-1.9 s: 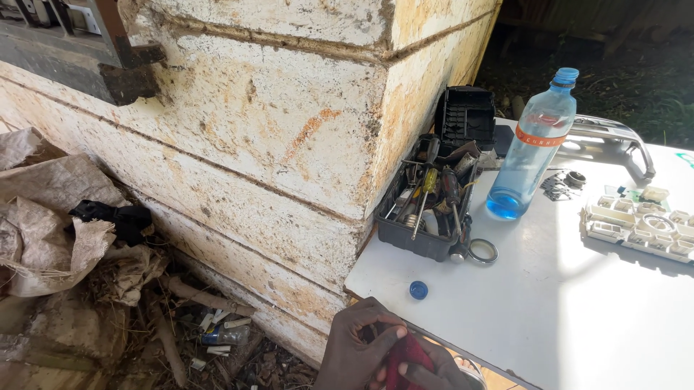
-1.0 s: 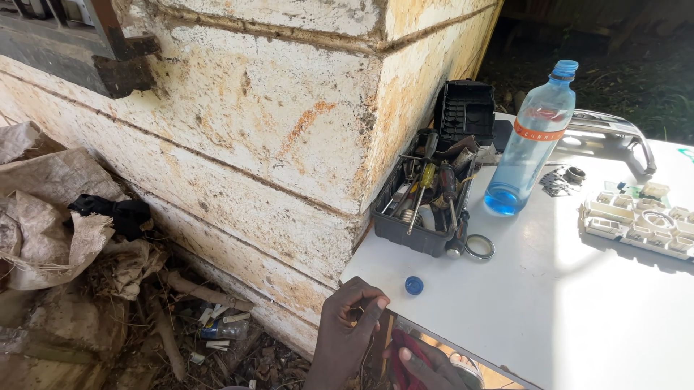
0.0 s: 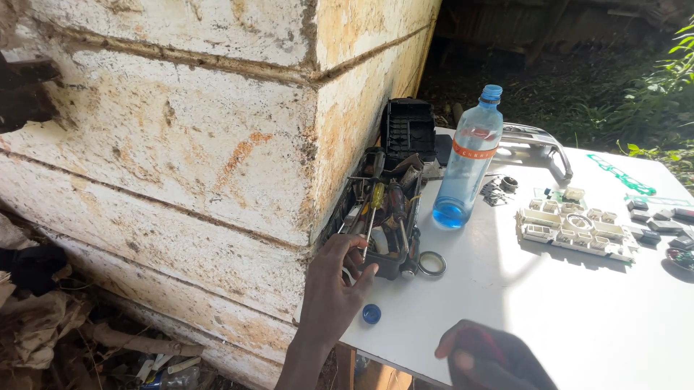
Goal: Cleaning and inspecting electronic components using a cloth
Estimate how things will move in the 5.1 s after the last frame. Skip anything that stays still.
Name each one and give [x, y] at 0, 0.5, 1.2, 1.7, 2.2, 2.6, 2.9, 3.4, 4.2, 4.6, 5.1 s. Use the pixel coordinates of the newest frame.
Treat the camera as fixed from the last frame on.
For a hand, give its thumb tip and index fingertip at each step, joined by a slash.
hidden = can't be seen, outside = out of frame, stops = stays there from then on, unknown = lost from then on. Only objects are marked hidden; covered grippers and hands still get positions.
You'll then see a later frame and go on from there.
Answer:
red cloth: [486, 342] [614, 335] [542, 222] [571, 225] [654, 383] outside outside outside [288, 386] outside outside
round black knob: [509, 184] [509, 184] hidden hidden [591, 223] [341, 331] [278, 358] [269, 344] [266, 338] stops
left hand: [374, 268]/[370, 249] [373, 256]/[366, 243] [361, 245]/[360, 243] [348, 241]/[358, 243] [312, 310]/[328, 309] [278, 355]/[305, 324] [246, 353]/[274, 320] [245, 336]/[268, 312] [236, 340]/[269, 329] [241, 340]/[273, 331] [235, 336]/[272, 321]
right hand: [456, 358]/[448, 364] [561, 235]/[566, 252] [505, 179]/[531, 184] [523, 160]/[541, 175] outside/[616, 233] outside/[281, 371] [311, 368]/[307, 358] [273, 376]/[266, 370] [265, 365]/[263, 352] [256, 366]/[250, 365] [248, 352]/[240, 342]

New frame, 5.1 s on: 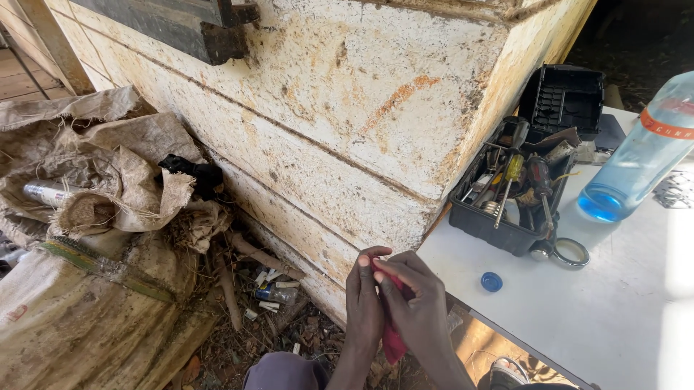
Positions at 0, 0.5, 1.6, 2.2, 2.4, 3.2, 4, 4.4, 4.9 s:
red cloth: [394, 316] [418, 296] [396, 318] [401, 328] [405, 326] [411, 328] [409, 339] [408, 341] [411, 334]
round black knob: [378, 270] [375, 270] [380, 284] hidden hidden [385, 277] [394, 285] [393, 286] [402, 291]
left hand: [364, 258]/[393, 256] [354, 258]/[382, 260] [375, 271]/[393, 282] [388, 266]/[401, 278] [392, 268]/[409, 282] [398, 269]/[406, 264] [402, 281]/[414, 265] [400, 281]/[412, 268] [416, 285]/[419, 269]
right hand: [376, 273]/[370, 262] [415, 239]/[409, 226] [385, 272]/[377, 270] [399, 285]/[392, 269] [403, 277]/[394, 265] [409, 269]/[399, 267] [410, 285]/[402, 268] [413, 283]/[404, 266] [414, 291]/[412, 275]

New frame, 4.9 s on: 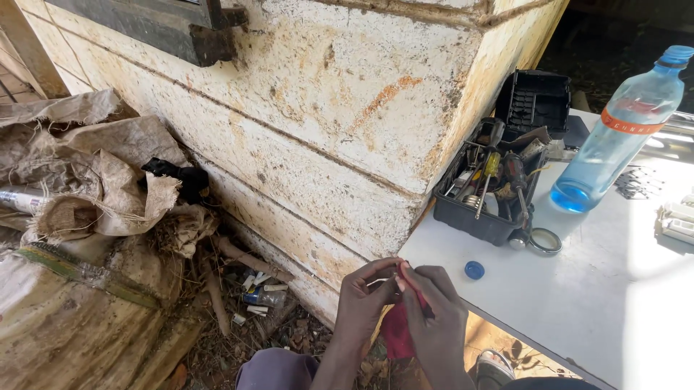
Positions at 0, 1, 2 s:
round black knob: [390, 284] [393, 267] [389, 263]
left hand: [404, 277]/[406, 262] [400, 271]/[403, 256] [391, 265]/[404, 255]
right hand: [402, 283]/[399, 267] [403, 277]/[398, 267] [405, 258]/[399, 252]

